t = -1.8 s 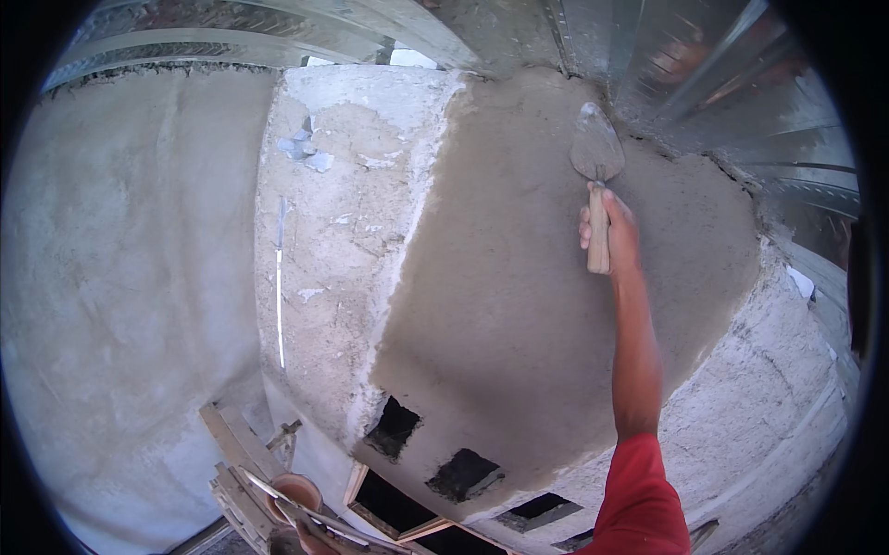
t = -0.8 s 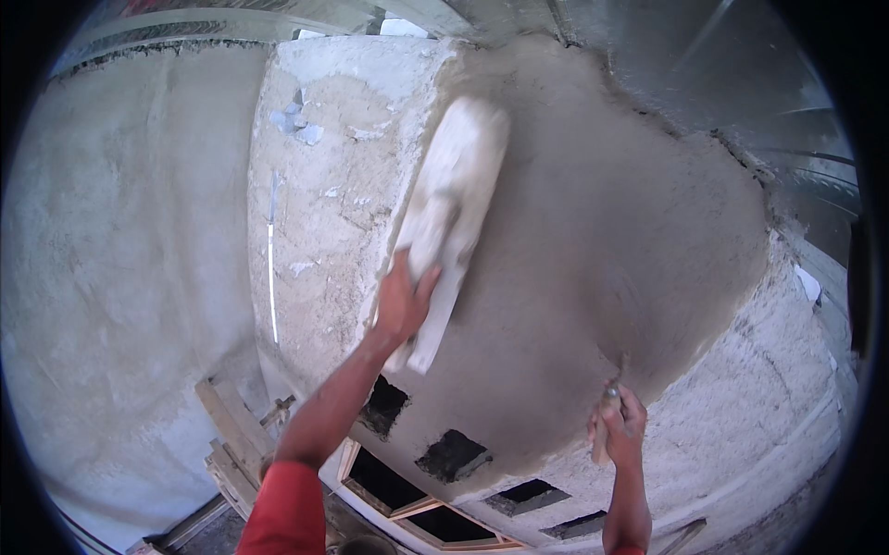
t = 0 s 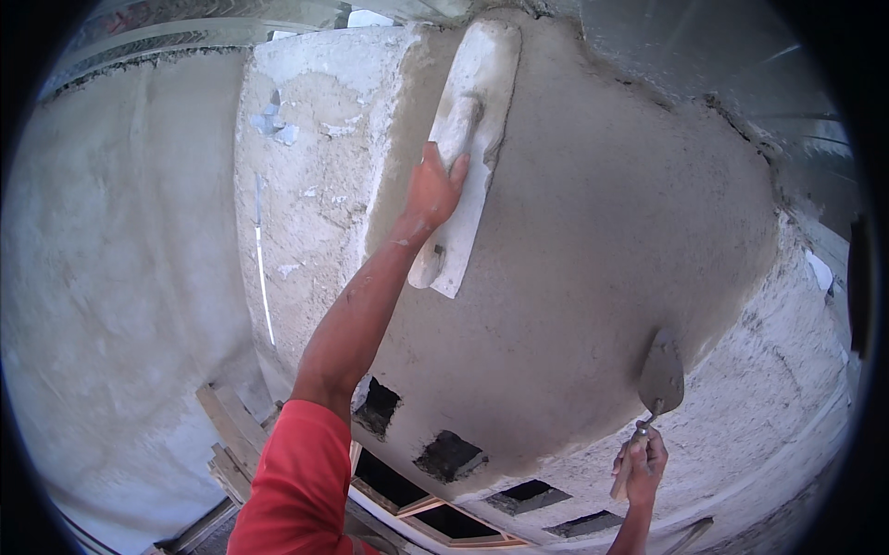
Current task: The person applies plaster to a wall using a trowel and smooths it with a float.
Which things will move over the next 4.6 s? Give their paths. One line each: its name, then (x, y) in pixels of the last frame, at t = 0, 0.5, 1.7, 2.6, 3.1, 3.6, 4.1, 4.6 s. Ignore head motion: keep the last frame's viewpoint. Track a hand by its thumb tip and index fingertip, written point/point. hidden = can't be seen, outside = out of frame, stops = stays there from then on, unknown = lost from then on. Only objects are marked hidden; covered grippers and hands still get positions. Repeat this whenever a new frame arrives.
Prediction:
pointed metal trowel with wooden handle: (657, 408) (655, 441) (633, 437) (630, 439) (622, 433) (628, 440) (635, 455) (625, 463)
long whitish plastering float: (465, 150) (420, 187) (501, 228) (511, 154) (482, 191) (472, 141) (450, 140) (389, 176)
left hand: (464, 157)/(434, 148) (423, 203)/(398, 193) (500, 254)/(471, 236) (517, 166)/(483, 151) (483, 213)/(455, 200) (472, 153)/(442, 138) (450, 146)/(422, 137) (387, 175)/(372, 180)
right hand: (637, 442)/(637, 428) (633, 475)/(635, 461) (611, 469)/(614, 457) (608, 472)/(611, 459) (601, 470)/(604, 455) (607, 476)/(609, 464) (612, 488)/(614, 478) (609, 490)/(603, 491)

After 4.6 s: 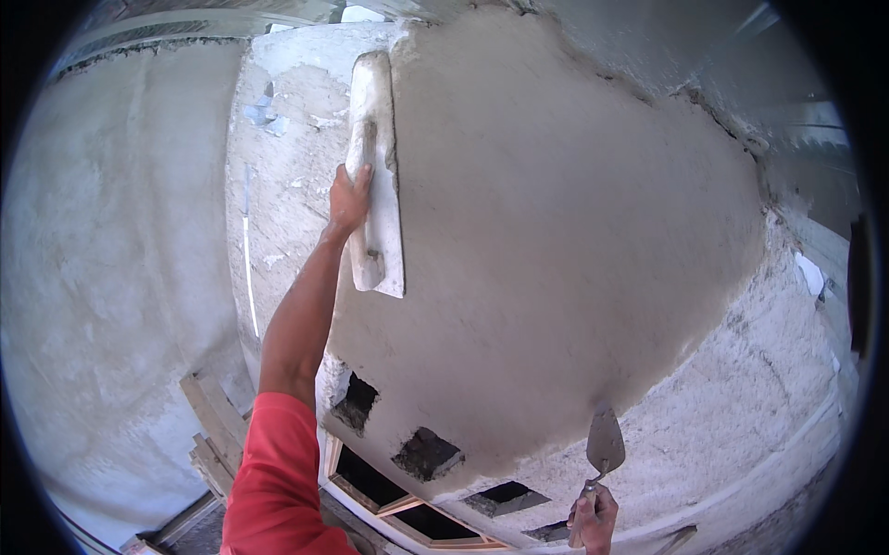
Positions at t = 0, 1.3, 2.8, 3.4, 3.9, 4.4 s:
pointed metal trowel with wooden handle: (604, 466) (597, 460) (597, 467) (587, 464) (578, 468) (570, 461)
long whitish plastering float: (372, 166) (504, 158) (498, 156) (492, 169) (422, 231) (458, 176)
left hand: (370, 165)/(356, 171) (506, 176)/(472, 165) (508, 163)/(476, 159) (506, 176)/(477, 173) (421, 254)/(397, 244) (463, 186)/(434, 182)
right hand: (586, 492)/(580, 493) (576, 491)/(578, 481) (575, 505)/(579, 494) (565, 502)/(569, 489) (557, 504)/(559, 493) (551, 496)/(554, 484)

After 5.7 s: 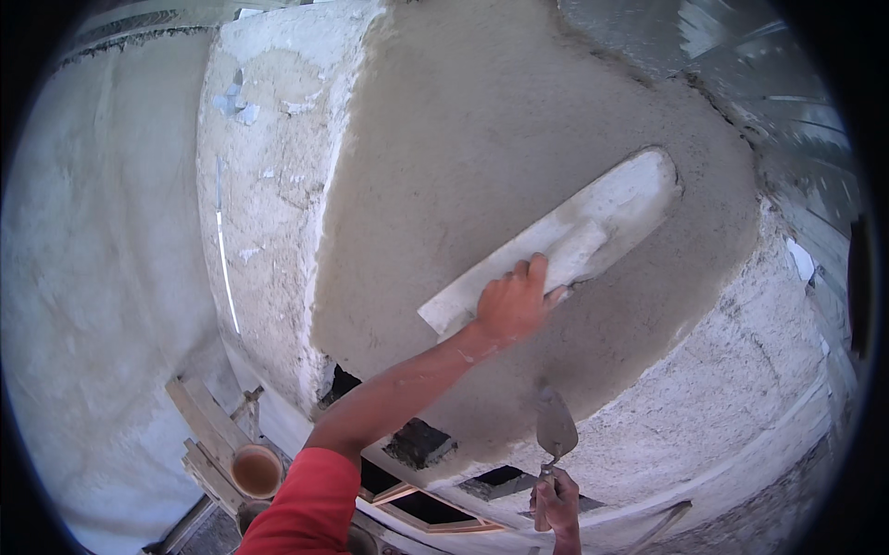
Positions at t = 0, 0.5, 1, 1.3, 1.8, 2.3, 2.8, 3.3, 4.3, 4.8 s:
pointed metal trowel with wooden handle: (557, 450) (552, 448) (550, 457) (550, 457) (552, 458) (541, 451) (513, 481) (494, 494) (413, 526) (299, 532)
long whitish plastering float: (563, 250) (496, 124) (424, 92) (384, 99) (338, 140) (373, 184) (296, 422) (347, 527) outside outside
left hand: (560, 290)/(535, 264) (489, 144)/(472, 110) (404, 105)/(393, 78) (371, 122)/(352, 106) (331, 128)/(320, 144) (370, 206)/(345, 197) (294, 424)/(279, 408) (316, 522)/(329, 518) outside outside
right hand: (539, 482)/(540, 470) (534, 480)/(535, 469) (533, 487)/(534, 478) (531, 488)/(532, 478) (535, 485)/(534, 477) (526, 482)/(527, 475) (507, 508)/(505, 512) (494, 513)/(496, 506) (424, 538)/(422, 530) (309, 526)/(307, 522)

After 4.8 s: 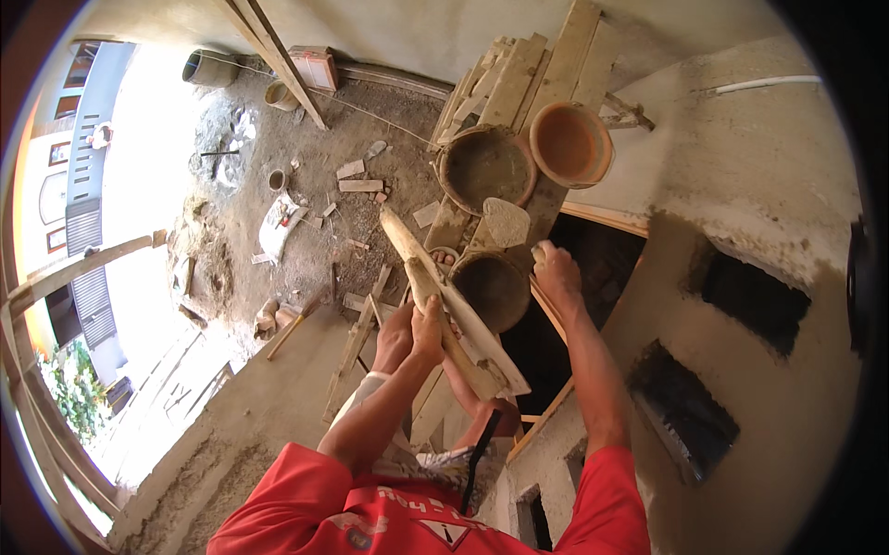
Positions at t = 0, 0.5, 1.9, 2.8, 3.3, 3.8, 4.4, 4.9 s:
pointed metal trowel with wooden handle: (520, 236) (486, 185) hidden hidden hidden hidden hidden hidden
long whitish plastering float: (447, 308) (459, 296) (492, 256) (553, 243) hidden hidden hidden hidden
left hand: (434, 295)/(437, 301) (452, 291)/(454, 298) (490, 237)/(504, 246) (548, 224)/(551, 227) unknown
right hand: (540, 254)/(541, 247) (513, 185)/(505, 180) unknown

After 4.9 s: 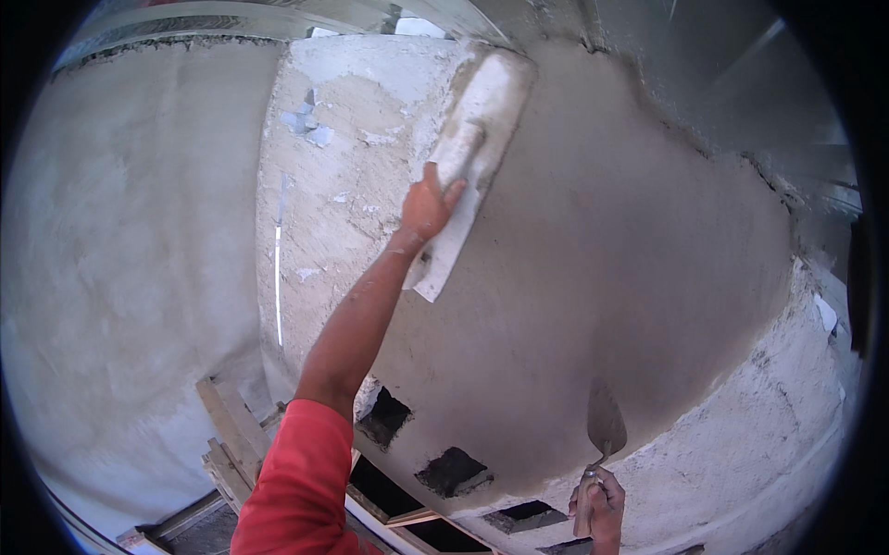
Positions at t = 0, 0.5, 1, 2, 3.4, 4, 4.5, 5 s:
pointed metal trowel with wooden handle: (607, 448) (605, 452) (598, 457) (618, 480) (661, 494) (686, 492) (699, 480) (632, 495)
long whitish plastering float: (460, 164) (446, 196) (513, 249) (596, 265) (540, 374) (490, 427) (549, 411) (479, 506)
left hand: (461, 183)/(432, 172) (441, 207)/(418, 205) (505, 277)/(478, 254) (596, 304)/(569, 284) (545, 405)/(518, 395) (476, 419)/(476, 426) (562, 432)/(537, 432) (482, 514)/(471, 517)
right hand: (594, 487)/(588, 473) (591, 482)/(585, 472) (585, 489)/(579, 477) (605, 510)/(600, 496) (647, 520)/(644, 508) (672, 519)/(672, 503) (685, 513)/(683, 494) (618, 532)/(616, 512)

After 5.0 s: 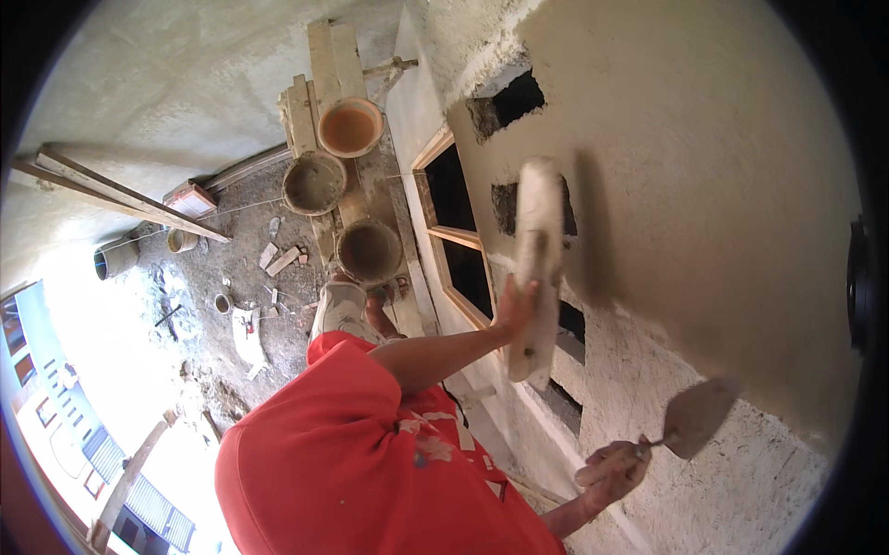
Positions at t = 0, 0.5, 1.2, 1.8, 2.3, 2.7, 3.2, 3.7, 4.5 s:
pointed metal trowel with wooden handle: (670, 438) (509, 377) (461, 343) (464, 331) (464, 333) (470, 328) (468, 315) (474, 314) (471, 322)
long whitish plastering float: (536, 272) (456, 234) (472, 164) (485, 220) (479, 170) (501, 175) (538, 139) (580, 214) (520, 267)
left hand: (532, 282)/(518, 276) (448, 224)/(453, 235) (463, 147)/(466, 155) (479, 211)/(483, 215) (474, 161)/(476, 165) (496, 183)/(492, 179) (536, 143)/(527, 126) (592, 226)/(589, 190) (503, 277)/(505, 259)
right hand: (621, 460)/(639, 435) (484, 396)/(490, 390) (442, 347)/(446, 349) (445, 333)/(452, 335) (447, 336)/(449, 337) (453, 334)/(452, 333) (457, 322)/(455, 319) (461, 318)/(460, 317) (451, 325)/(457, 324)

